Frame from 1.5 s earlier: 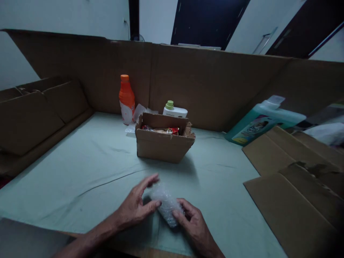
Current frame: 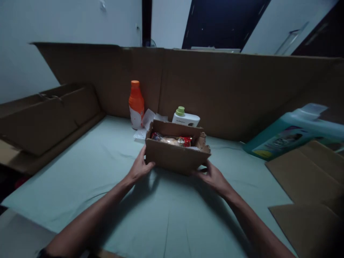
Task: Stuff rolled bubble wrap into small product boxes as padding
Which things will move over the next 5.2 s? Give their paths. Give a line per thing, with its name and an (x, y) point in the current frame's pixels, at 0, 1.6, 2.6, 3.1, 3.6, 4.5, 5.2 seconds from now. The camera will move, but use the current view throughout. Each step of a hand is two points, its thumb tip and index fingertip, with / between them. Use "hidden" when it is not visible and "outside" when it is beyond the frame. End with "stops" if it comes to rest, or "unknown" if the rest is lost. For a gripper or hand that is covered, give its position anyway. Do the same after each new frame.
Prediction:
small cardboard box with clear-wrapped snacks: (176, 149) (100, 132) (94, 113) stops
small cardboard box with red snack bags: hidden hidden hidden outside outside (198, 199) (186, 176)
long bubble wrap strip: hidden (155, 134) (155, 134) (155, 134) (155, 134) (155, 134) (160, 129)
left hand: (153, 161)/(149, 142) (89, 154)/(91, 146) (97, 143)/(97, 140) unknown
right hand: (194, 167)/(195, 159) (111, 157)/(112, 141) (102, 135)/(105, 131) (113, 201)/(115, 187) outside (227, 223)/(220, 215) (207, 186)/(206, 182)

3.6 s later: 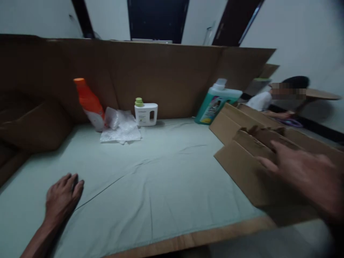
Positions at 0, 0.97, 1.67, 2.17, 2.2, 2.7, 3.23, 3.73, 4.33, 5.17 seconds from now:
small cardboard box with red snack bags: (306, 152) (164, 167) (156, 154) (155, 153) (155, 153) (154, 149) (155, 151) (148, 147) stops
long bubble wrap strip: (124, 131) (124, 131) (124, 124) (116, 114) (114, 114) (93, 178) stops
clear bubble wrap sheet: (112, 118) (112, 118) (112, 118) (112, 118) (112, 118) (112, 118) (112, 115) (79, 191) (120, 204) (155, 202)
left hand: (78, 180)/(78, 177) (133, 191)/(131, 178) (116, 131)/(117, 134) (115, 119)/(112, 122) (112, 119)/(109, 122) (99, 150)/(97, 149) (104, 115)/(102, 115) (60, 201)/(66, 182) (79, 212)/(104, 198) (117, 216)/(114, 195)
right hand: (252, 153)/(258, 151) (189, 175)/(185, 173) (174, 157)/(174, 155) (171, 148)/(169, 146) (171, 150)/(169, 147) (173, 160)/(172, 156) (176, 161)/(175, 156) (175, 165)/(175, 167) (130, 209)/(133, 210) (176, 187)/(179, 189)

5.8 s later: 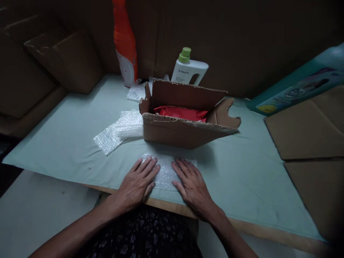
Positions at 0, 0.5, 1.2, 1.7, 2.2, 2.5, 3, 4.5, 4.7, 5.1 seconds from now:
small cardboard box with red snack bags: (184, 118) (185, 118) (190, 107) (189, 108) (189, 108) (189, 108) (189, 108) (189, 108) (189, 108) (189, 105)
clear bubble wrap sheet: (168, 173) (170, 173) (170, 173) (171, 173) (171, 177) (168, 179) (168, 172) (164, 175) (173, 169) (231, 102)
left hand: (154, 180)/(161, 167) (148, 136)/(145, 122) (155, 131)/(153, 115) (150, 171)/(160, 167) (142, 165)/(144, 164) (163, 149)/(171, 137) (157, 188)/(165, 178) (164, 176)/(162, 170) (169, 169)/(167, 156) (161, 114)/(166, 106)
right hand: (173, 178)/(169, 163) (201, 147)/(205, 138) (202, 136)/(203, 131) (190, 176)/(183, 171) (191, 172)/(191, 171) (185, 208)/(177, 188) (188, 209)/(182, 190) (175, 181)/(173, 166) (185, 176)/(178, 166) (244, 111)/(239, 100)

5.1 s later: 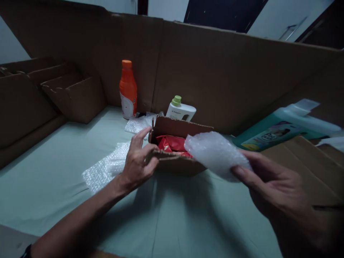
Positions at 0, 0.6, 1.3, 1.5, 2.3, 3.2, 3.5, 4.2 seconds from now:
small cardboard box with red snack bags: (180, 148) (177, 144) (179, 144) (182, 148) (172, 153) (40, 135) (15, 133) (39, 124)
clear bubble wrap sheet: (216, 154) (179, 146) (156, 141) (156, 141) (137, 141) (31, 117) (23, 111) (33, 101)
left hand: (154, 155)/(159, 149) (148, 158)/(157, 153) (147, 155)/(140, 136) (149, 162)/(143, 140) (135, 170)/(132, 147) (25, 146)/(33, 146) (16, 163)/outside unknown
right hand: (228, 165)/(222, 153) (156, 147)/(151, 145) (200, 135)/(195, 127) (206, 167)/(208, 159) (190, 181)/(194, 171) (66, 169)/(65, 145) (41, 172)/(45, 148) (97, 183)/(95, 160)

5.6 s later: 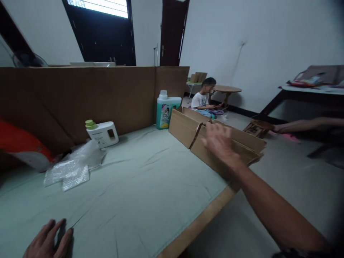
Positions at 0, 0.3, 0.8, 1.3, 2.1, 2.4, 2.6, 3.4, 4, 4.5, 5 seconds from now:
small cardboard box with red and pink packets: (226, 150) (215, 159) (133, 184) (137, 156) (130, 146) (130, 145) (126, 145) stops
clear bubble wrap sheet: (89, 153) (89, 153) (89, 153) (89, 153) (76, 149) (89, 230) (102, 247) (111, 228) (113, 228) (102, 238) (103, 239)
left hand: (72, 236)/(76, 219) (67, 227)/(63, 221) (100, 241)/(89, 216) (114, 193)/(110, 174) (58, 153)/(62, 151) (68, 237)/(73, 241) outside outside outside/(104, 248) outside/(104, 250) (93, 251)/(93, 240)
right hand: (202, 139)/(201, 133) (203, 157)/(203, 156) (178, 166)/(174, 162) (150, 171)/(151, 167) (144, 160)/(145, 155) (143, 160)/(144, 154) (147, 164)/(147, 155) (119, 239)/(118, 221) (124, 247)/(113, 233) (119, 243)/(104, 253) (112, 242)/(104, 237)

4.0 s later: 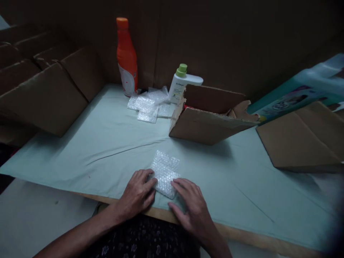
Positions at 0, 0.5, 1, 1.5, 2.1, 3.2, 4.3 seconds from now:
small cardboard box with red and pink packets: (209, 116) (209, 116) (209, 116) (209, 116) (209, 116) (213, 118) (191, 139)
clear bubble wrap sheet: (164, 174) (155, 174) (156, 175) (153, 180) (209, 180) hidden hidden
left hand: (152, 189)/(158, 182) (153, 192)/(160, 184) (151, 177)/(152, 171) (150, 176)/(143, 161) (189, 121)/(198, 108) (187, 128)/(194, 123) (167, 166)/(159, 144)
right hand: (174, 196)/(171, 181) (169, 189)/(159, 186) (167, 185)/(164, 178) (161, 183)/(158, 179) (221, 178)/(213, 177) (194, 121)/(192, 120) (222, 165)/(219, 165)

